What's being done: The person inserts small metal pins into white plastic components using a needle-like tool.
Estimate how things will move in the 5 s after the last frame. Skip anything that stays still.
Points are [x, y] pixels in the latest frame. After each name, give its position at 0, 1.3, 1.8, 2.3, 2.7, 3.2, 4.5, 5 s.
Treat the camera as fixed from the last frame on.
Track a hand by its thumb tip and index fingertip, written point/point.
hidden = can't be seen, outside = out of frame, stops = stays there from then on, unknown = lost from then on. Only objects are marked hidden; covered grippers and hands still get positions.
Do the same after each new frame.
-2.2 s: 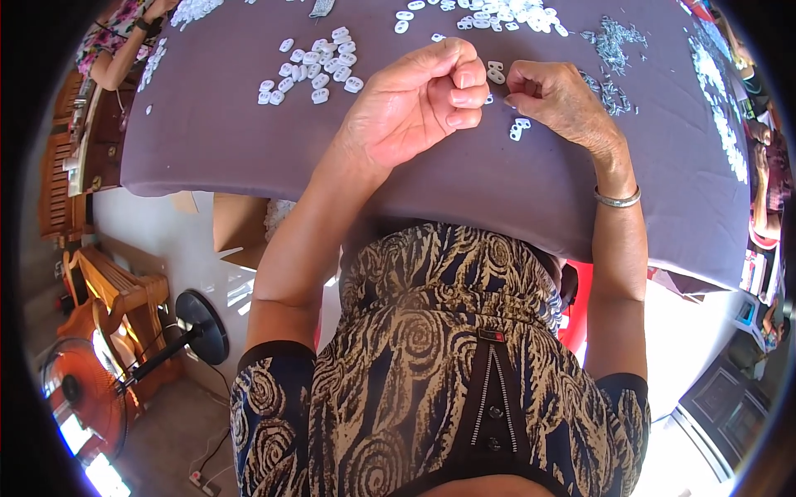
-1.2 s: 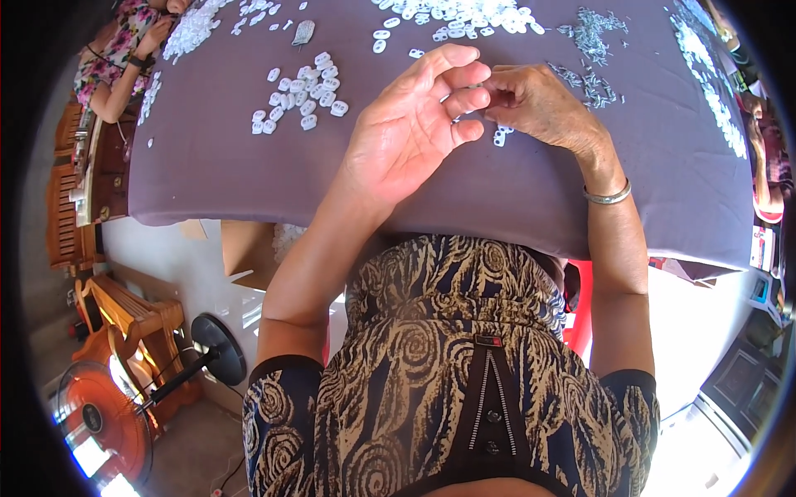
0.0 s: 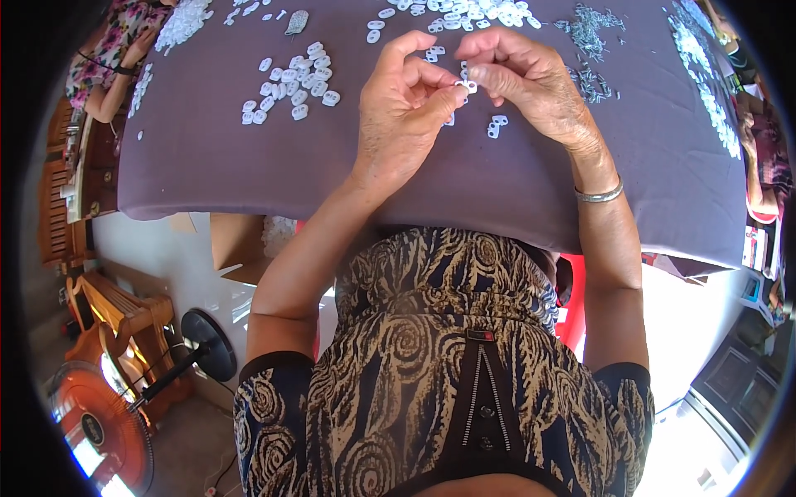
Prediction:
white two-hole plastic plate: [466, 87] [440, 77] [454, 86] [448, 80] [449, 81] [450, 82] [442, 79] [438, 75]
left hand: [464, 92]/[436, 43] [437, 80]/[423, 42] [451, 87]/[438, 50] [444, 82]/[430, 51] [440, 83]/[429, 50] [444, 84]/[432, 52] [434, 81]/[420, 50] [430, 77]/[417, 46]
right hand: [471, 74]/[464, 69] [589, 76]/[588, 72] [587, 103]/[590, 99] [489, 53]/[480, 52] [450, 62]/[443, 60] [448, 67]/[442, 68] [471, 74]/[472, 66] [488, 78]/[483, 68]

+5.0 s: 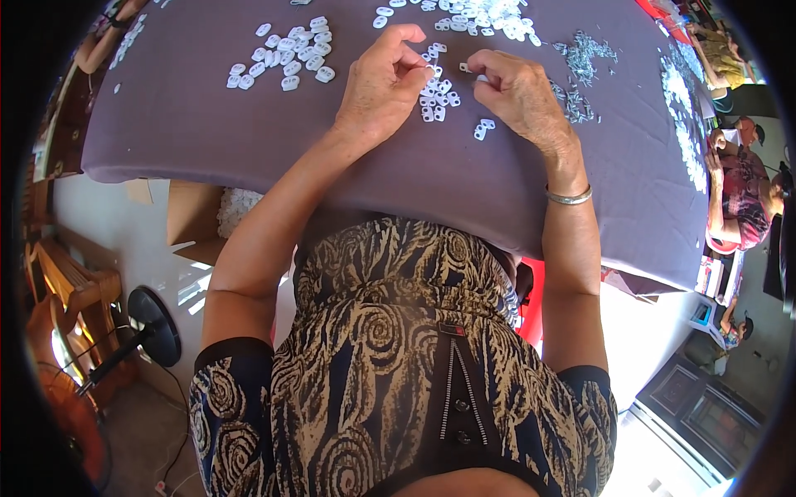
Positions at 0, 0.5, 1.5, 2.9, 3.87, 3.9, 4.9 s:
white two-hole plastic plate: [435, 71] [436, 73] [446, 86] [444, 86] [454, 85] [454, 85] [426, 63]
white oval plastic cover: [465, 80] [470, 84] [458, 66] [450, 78] [452, 76] [452, 77] [428, 57]
left hand: [428, 71]/[421, 40] [429, 73]/[424, 45] [444, 89]/[439, 56] [444, 89]/[436, 57] [447, 78]/[453, 60] [447, 78]/[453, 59] [414, 52]/[427, 45]
right hand: [482, 83]/[479, 72] [476, 82]/[476, 70] [464, 63]/[457, 59] [450, 91]/[448, 76] [439, 97]/[447, 63] [437, 99]/[446, 63] [454, 72]/[470, 69]

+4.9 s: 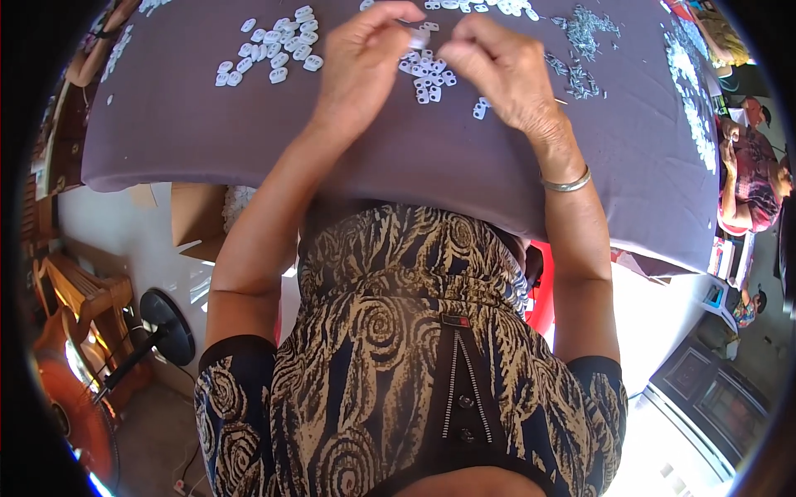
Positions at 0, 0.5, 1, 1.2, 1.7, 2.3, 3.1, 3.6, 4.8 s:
white oval plastic cover: [418, 36] [302, 23] hidden hidden hidden hidden hidden hidden hidden
white two-hole plastic plate: hidden [489, 46] [489, 46] [489, 46] [477, 51] [463, 58] [464, 60] [453, 52] [431, 56]
white two-hole plastic plate: [485, 102] [481, 102] [455, 57] [455, 57] [455, 57] [455, 57] hidden hidden hidden
white two-hole plastic plate: [479, 111] [475, 109] [467, 66] [467, 66] [467, 66] [467, 66] hidden hidden hidden
left hand: [403, 33]/[417, 24] [319, 11]/[321, 5] outside/[359, 9] outside/[344, 20] outside/[358, 35] [440, 67]/[438, 41] [468, 69]/[468, 37] [438, 54]/[450, 30] [424, 58]/[429, 32]
right hand: [447, 50]/[464, 46] [474, 110]/[503, 107] [475, 29]/[486, 48] [528, 8]/[513, 29] [492, 32]/[500, 47] [468, 58]/[472, 55] [480, 53]/[461, 51] [452, 53]/[441, 52] [542, 37]/[546, 38]

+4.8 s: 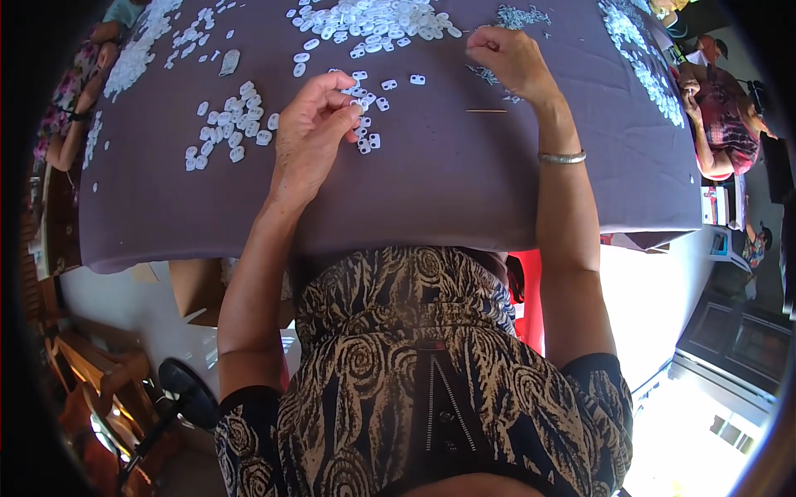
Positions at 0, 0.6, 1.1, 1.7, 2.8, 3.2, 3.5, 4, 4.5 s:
white two-hole plastic plate: [359, 108] [378, 115] [374, 114] [367, 111] [376, 109] [377, 107] [374, 106] [377, 110] [376, 113]
small metal pin: hidden hidden hidden [453, 73] [412, 79] [392, 83] [380, 97] [377, 100] [373, 103]
left hand: [357, 109]/[356, 83] [376, 117]/[375, 95] [374, 114]/[376, 100] [369, 112]/[371, 98] [373, 112]/[375, 95] [375, 108]/[369, 83] [374, 108]/[366, 83] [378, 112]/[371, 86] [378, 112]/[362, 87]
right hand: [469, 52]/[474, 50] [458, 52]/[463, 57] [457, 49]/[459, 46] [461, 70]/[466, 67] [457, 50]/[458, 60] [397, 76]/[394, 83] [383, 92]/[376, 92] [378, 93]/[373, 94] [374, 97]/[378, 99]

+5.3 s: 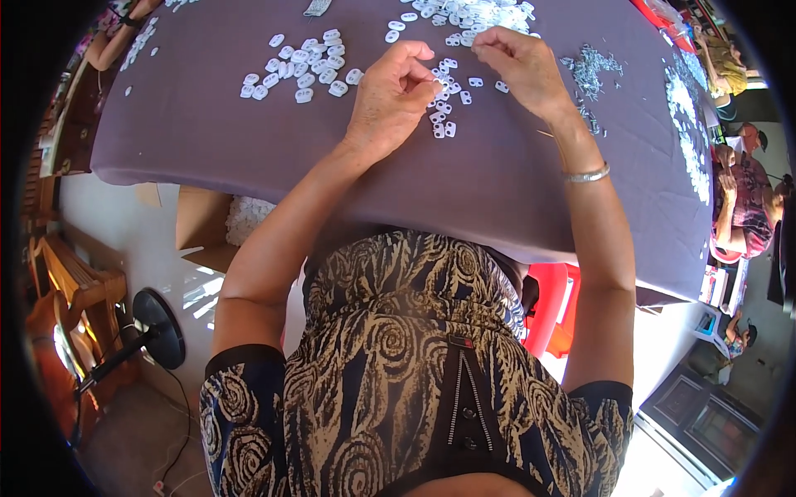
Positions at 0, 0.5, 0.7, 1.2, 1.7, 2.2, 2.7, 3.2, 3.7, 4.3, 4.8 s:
white two-hole plastic plate: [442, 84] [432, 77] [435, 74] [440, 76] [439, 79] [445, 86] [427, 67] [379, 36] [430, 66] [441, 81] [444, 82]
white oval plastic cover: [392, 36] [392, 36] [392, 36] [392, 36] [392, 36] [392, 36] [408, 37] [425, 39] [443, 42] [447, 63] [446, 71]
small metal pin: hidden hidden hidden [436, 69] [434, 72] [415, 56] [396, 41] [377, 28] hidden hidden hidden
left hand: [439, 86]/[432, 62] [431, 79]/[427, 55] [434, 77]/[428, 50] [436, 78]/[430, 51] [437, 81]/[428, 55] [445, 89]/[432, 65] [421, 67]/[416, 45] [375, 41]/[364, 18] [423, 65]/[416, 36] [440, 83]/[435, 52] [440, 84]/[440, 53]
right hand: [478, 50]/[476, 49] [457, 35]/[451, 28] [447, 38]/[442, 36] [439, 59]/[435, 69] [440, 70]/[438, 72] [445, 77]/[453, 84] [450, 41]/[439, 52] [409, 41]/[390, 34] [448, 36]/[442, 32] [452, 55]/[444, 50] [448, 61]/[441, 58]

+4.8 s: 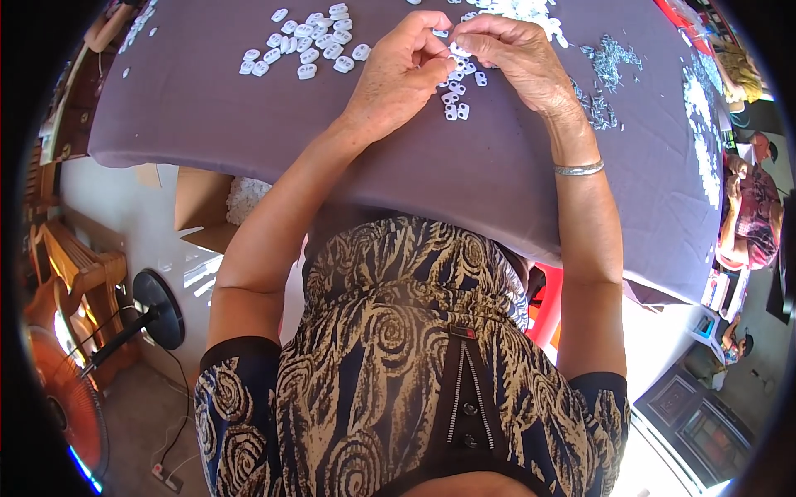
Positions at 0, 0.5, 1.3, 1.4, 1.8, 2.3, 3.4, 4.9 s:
white oval plastic cover: [459, 50] [448, 47] [453, 38] [452, 39] [450, 44] [446, 49] [447, 61] hidden
left hand: [452, 63]/[453, 31] [448, 58]/[439, 28] [436, 46]/[442, 25] [437, 43]/[444, 26] [440, 44]/[440, 23] [440, 49]/[440, 29] [446, 52]/[452, 44] [438, 59]/[448, 43]
right hand: [462, 40]/[454, 37] [451, 50]/[444, 41] [449, 57]/[445, 31] [448, 57]/[444, 30] [445, 60]/[438, 33] [433, 68]/[441, 37] [429, 79]/[448, 56] [423, 74]/[449, 62]

